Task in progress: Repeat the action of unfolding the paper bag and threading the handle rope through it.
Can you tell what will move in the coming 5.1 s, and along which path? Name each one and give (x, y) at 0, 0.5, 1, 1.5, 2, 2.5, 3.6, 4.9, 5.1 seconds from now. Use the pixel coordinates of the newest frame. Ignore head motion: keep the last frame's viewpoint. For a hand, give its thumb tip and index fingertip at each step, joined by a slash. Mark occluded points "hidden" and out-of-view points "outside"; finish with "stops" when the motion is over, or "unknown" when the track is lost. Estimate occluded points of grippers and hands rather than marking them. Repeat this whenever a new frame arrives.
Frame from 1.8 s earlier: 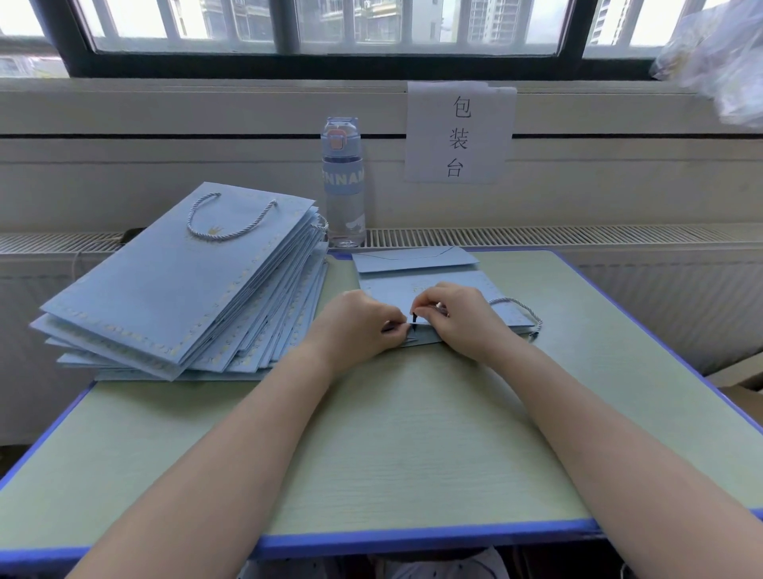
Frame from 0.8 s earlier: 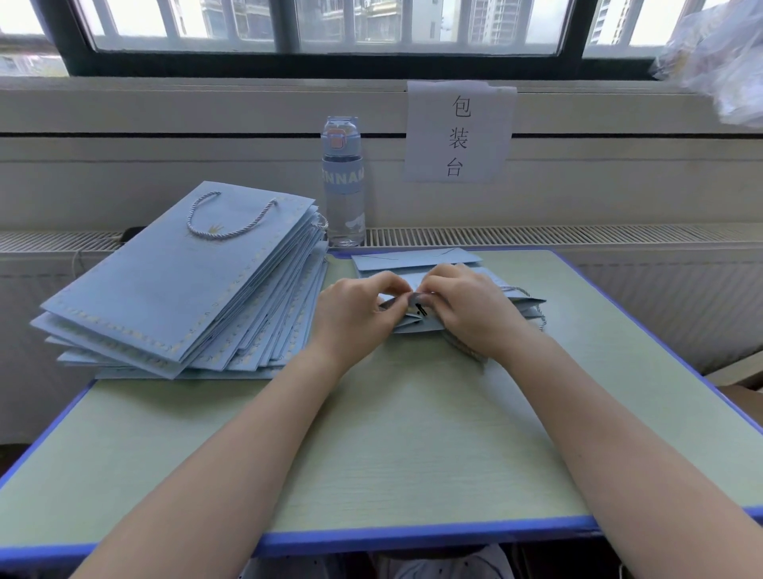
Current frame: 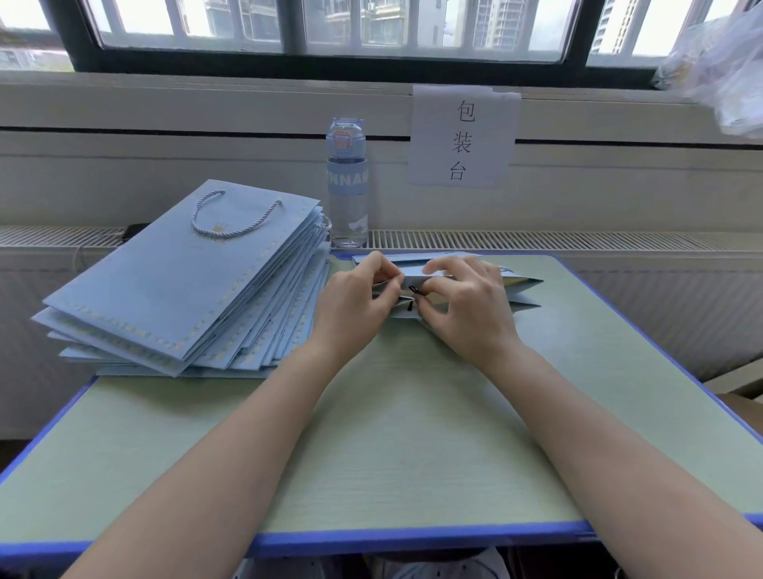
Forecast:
light blue paper bag: (420, 273) (419, 285) (411, 292) (418, 294) (418, 281) (415, 278) (398, 291) (414, 274) (408, 273)
twisted rope handle: (415, 289) (425, 280) (411, 305) (438, 321) (453, 290) (453, 271) (399, 295) (431, 294) (423, 294)
left hand: (399, 277)/(395, 281) (375, 278)/(382, 281) (412, 336)/(393, 289) (414, 328)/(401, 295) (386, 279)/(390, 276) (373, 285)/(380, 285) (409, 334)/(415, 327) (408, 285)/(409, 280) (422, 299)/(403, 292)
right hand: (418, 294)/(424, 298) (448, 271)/(446, 272) (447, 316)/(418, 283) (474, 313)/(478, 321) (500, 281)/(490, 285) (524, 266)/(525, 280) (444, 306)/(442, 312) (450, 271)/(445, 290) (443, 271)/(439, 284)

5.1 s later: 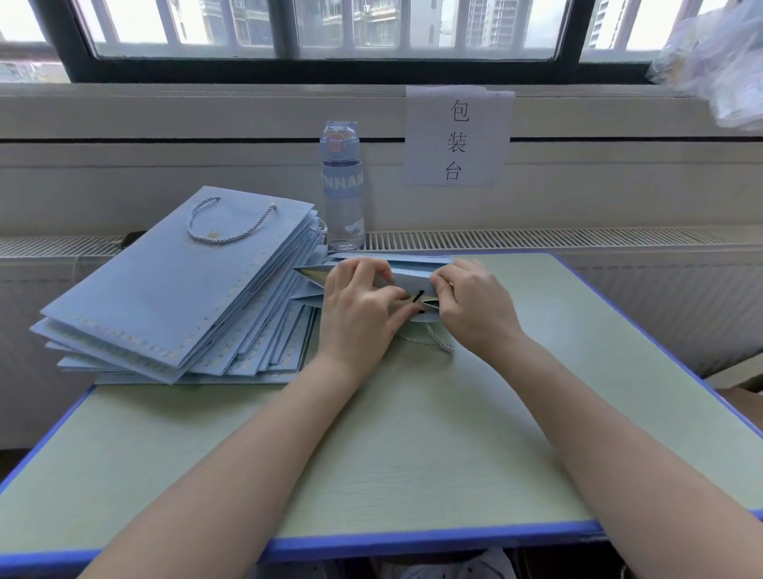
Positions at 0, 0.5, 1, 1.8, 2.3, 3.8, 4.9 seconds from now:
light blue paper bag: (403, 275) (402, 274) (405, 290) (404, 293) (403, 291) (419, 241) (416, 242)
twisted rope handle: (418, 295) (413, 293) (405, 290) (404, 305) (412, 309) hidden (440, 237)
left hand: (417, 300)/(399, 294) (408, 295)/(393, 287) (399, 301)/(399, 309) (409, 347)/(381, 298) (401, 333)/(399, 296) (376, 258)/(355, 218) (365, 217)/(349, 203)
right hand: (438, 272)/(434, 285) (440, 270)/(433, 281) (431, 302)/(428, 291) (420, 345)/(420, 304) (432, 307)/(443, 314) (467, 242)/(489, 234) (481, 210)/(476, 210)

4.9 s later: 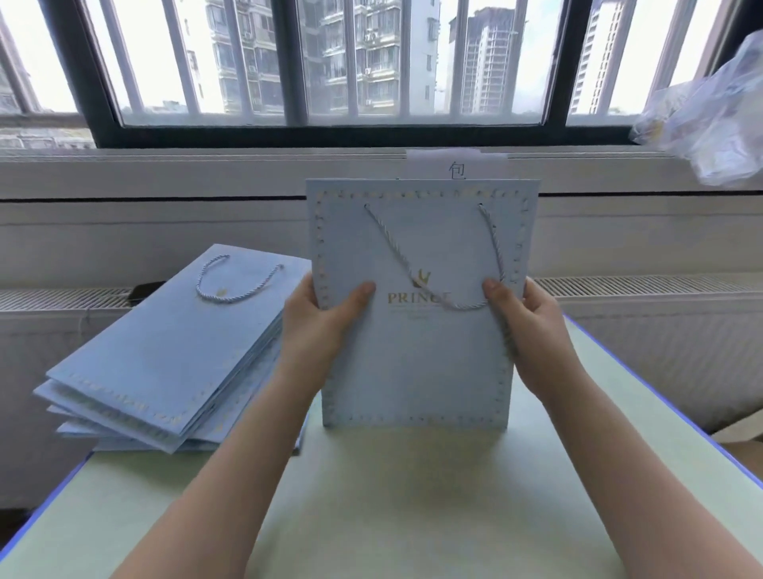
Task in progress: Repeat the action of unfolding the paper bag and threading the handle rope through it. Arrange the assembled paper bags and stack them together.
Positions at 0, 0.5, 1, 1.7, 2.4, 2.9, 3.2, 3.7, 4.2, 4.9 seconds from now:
light blue paper bag: (420, 304) (423, 331) (421, 380) (497, 358) (520, 341) stops
twisted rope handle: (444, 302) (430, 307) (417, 359) (490, 337) (516, 321) stops
light blue paper bag: (188, 333) (188, 333) (188, 333) (188, 333) (188, 333) (188, 333) (206, 336) (237, 326) (377, 286) (515, 344)
left hand: (370, 283)/(355, 269) (378, 327)/(336, 282) (418, 393)/(386, 351) (486, 360)/(460, 331) (476, 328)/(469, 298) (158, 319)/(122, 290) (153, 347)/(118, 340) (146, 353)/(132, 343) (308, 318)/(286, 281) (510, 398)/(475, 349)
right hand: (482, 276)/(477, 275) (483, 300)/(476, 305) (422, 376)/(417, 346) (500, 356)/(488, 337) (490, 328)/(498, 291) (210, 332)/(237, 292) (222, 365)/(249, 314) (298, 329)/(312, 280) (428, 289)/(452, 251) (555, 346)/(551, 344)

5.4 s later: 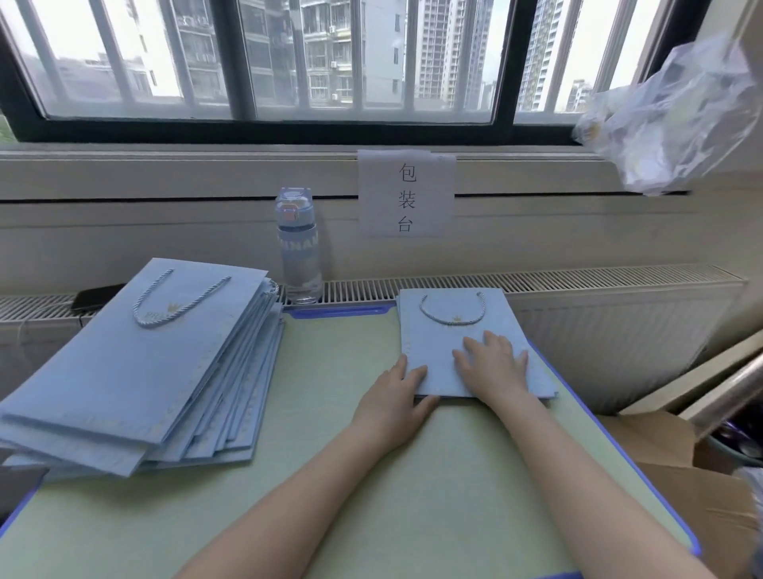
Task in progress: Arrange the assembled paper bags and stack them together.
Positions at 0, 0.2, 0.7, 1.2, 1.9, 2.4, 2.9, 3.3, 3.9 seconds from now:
light blue paper bag: (465, 339) (466, 340) (457, 288) (455, 323) (474, 339) stops
light blue paper bag: (137, 346) (137, 346) (137, 346) (137, 346) (137, 346) (137, 346) (150, 346) (211, 309) (264, 227)
left hand: (435, 393)/(422, 365) (426, 378)/(418, 380) (413, 344)/(374, 302) (350, 326)/(323, 302) (388, 371)/(386, 340) (252, 337)/(252, 305) (103, 374)/(56, 366) (173, 356)/(141, 328) (321, 271)/(305, 237)
right hand: (459, 350)/(465, 347) (423, 365)/(424, 365) (503, 338)/(493, 322) (540, 339)/(574, 317) (493, 388)/(455, 378) (323, 358)/(307, 336) (183, 375)/(220, 324) (267, 329)/(262, 273) (314, 306)/(327, 246)

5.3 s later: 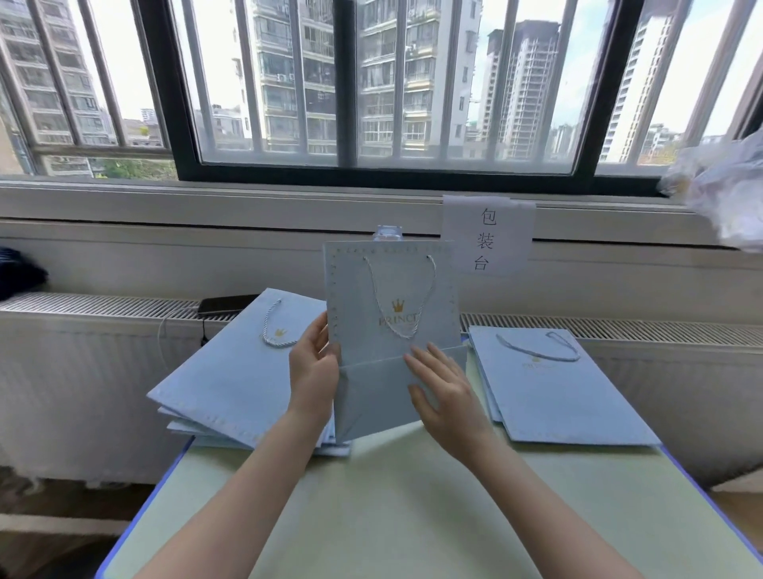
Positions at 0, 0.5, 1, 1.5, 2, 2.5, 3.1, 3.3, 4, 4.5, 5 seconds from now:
light blue paper bag: (393, 334) (441, 326) (474, 364) (550, 373) (536, 385) (557, 379) stops
light blue paper bag: (244, 364) (244, 364) (244, 364) (244, 364) (244, 364) (244, 364) (262, 361) (264, 360) (274, 359) (358, 283) (411, 328)
left hand: (338, 342)/(336, 309) (422, 351)/(436, 330) (413, 345)/(420, 365) (509, 382)/(500, 357) (531, 394)/(492, 352) (400, 334)/(384, 303) (304, 414)/(285, 363) (301, 404)/(280, 360) (276, 392)/(289, 381) (376, 341)/(354, 285) (349, 313)/(355, 296)
right hand: (410, 384)/(407, 356) (464, 314)/(466, 286) (558, 327)/(563, 309) (611, 373)/(614, 364) (584, 382)/(595, 385) (460, 352)/(459, 328) (316, 376)/(326, 344) (324, 380)/(335, 347) (318, 362)/(323, 348) (390, 296)/(384, 277) (455, 316)/(469, 293)

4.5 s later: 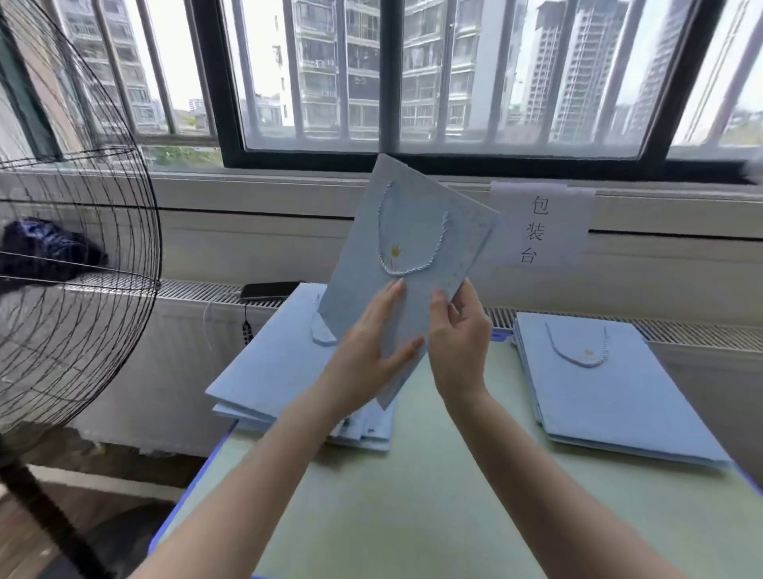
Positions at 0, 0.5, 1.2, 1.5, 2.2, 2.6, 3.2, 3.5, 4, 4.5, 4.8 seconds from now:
light blue paper bag: (403, 275) (457, 323) (475, 326) (458, 288) (551, 337) (604, 390) (614, 378) stops
light blue paper bag: (284, 356) (284, 356) (284, 356) (284, 356) (284, 356) (284, 356) (284, 356) (284, 356) (330, 358) (341, 349) (405, 305)
left hand: (423, 336)/(400, 277) (394, 305)/(400, 288) (404, 317)/(400, 294) (437, 296)/(440, 282) (481, 338)/(470, 314) (548, 383)/(532, 371) (548, 369)/(522, 332) (396, 328)/(376, 296) (303, 360)/(270, 352) (401, 356)/(372, 323) (473, 336)/(443, 280)
right hand: (438, 289)/(432, 270) (507, 313)/(522, 289) (539, 312)/(566, 290) (495, 320)/(524, 279) (636, 325)/(635, 307) (653, 396)/(656, 378) (600, 356)/(602, 342) (456, 344)/(455, 326) (362, 360)/(382, 333) (404, 370)/(423, 318) (468, 361)/(453, 303)

